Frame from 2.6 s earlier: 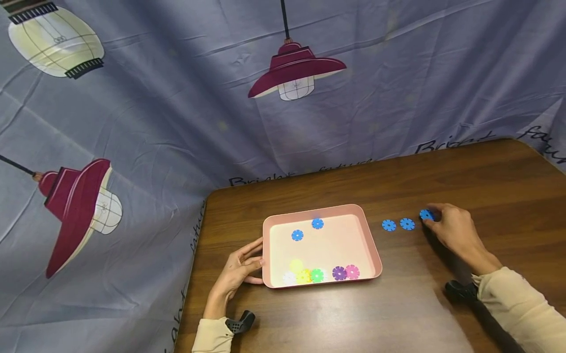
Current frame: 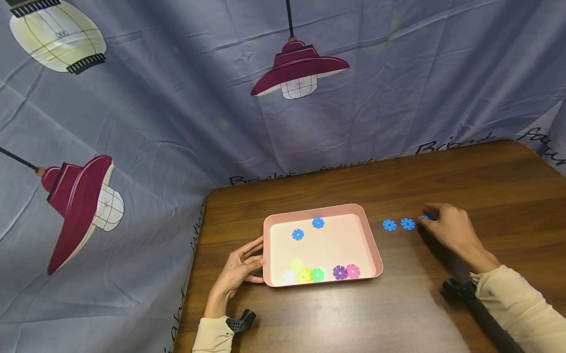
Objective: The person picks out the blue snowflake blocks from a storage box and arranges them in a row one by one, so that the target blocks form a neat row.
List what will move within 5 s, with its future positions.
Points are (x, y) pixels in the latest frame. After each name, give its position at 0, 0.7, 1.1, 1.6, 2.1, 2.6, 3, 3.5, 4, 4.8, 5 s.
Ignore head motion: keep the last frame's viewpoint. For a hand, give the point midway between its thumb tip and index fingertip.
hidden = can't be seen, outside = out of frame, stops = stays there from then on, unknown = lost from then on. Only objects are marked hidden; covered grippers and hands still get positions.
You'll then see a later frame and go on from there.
right hand: (428, 212) (396, 202) (380, 201) (362, 202) (341, 211) (326, 219) (320, 223) (311, 226) (306, 230) (302, 232) (301, 233)

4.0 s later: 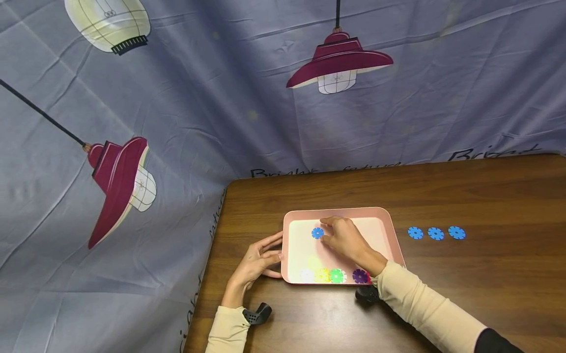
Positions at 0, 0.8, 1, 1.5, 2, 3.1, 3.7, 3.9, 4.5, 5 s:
blue snowflake block: (317, 233) (317, 233) (318, 233) (316, 233) (317, 234) (335, 227) (363, 220) (371, 216) (393, 215) (417, 217)
right hand: (328, 230) (324, 232) (323, 233) (321, 233) (321, 233) (339, 224) (368, 218) (377, 215) (399, 212) (425, 214)

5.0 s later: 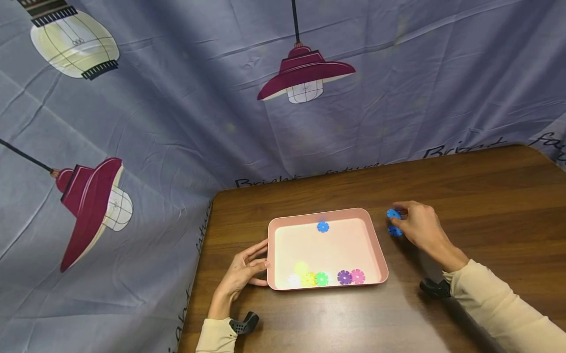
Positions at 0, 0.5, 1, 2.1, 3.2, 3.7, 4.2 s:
blue snowflake block: (394, 215) (414, 218) (439, 219) (451, 223) stops
right hand: (400, 212) (421, 215) (445, 217) (457, 221) (458, 221) (439, 208) (407, 203)

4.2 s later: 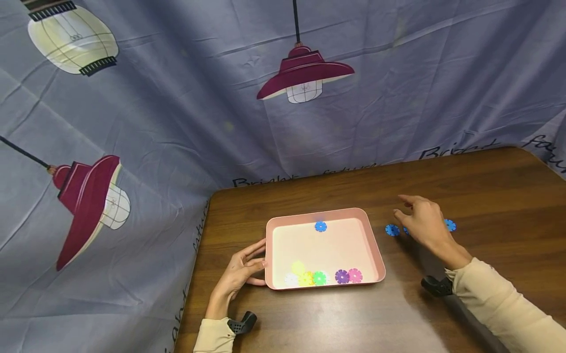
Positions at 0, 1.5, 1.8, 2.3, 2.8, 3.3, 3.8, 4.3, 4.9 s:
right hand: (404, 203) (349, 214) (344, 217) (335, 221) (331, 224) (328, 225) (328, 229) (326, 227) (320, 228)

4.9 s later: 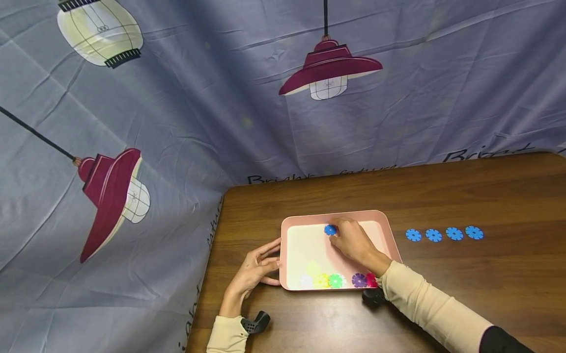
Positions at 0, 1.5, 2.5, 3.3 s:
blue snowflake block: (330, 230) (327, 232) (327, 232) (341, 226)

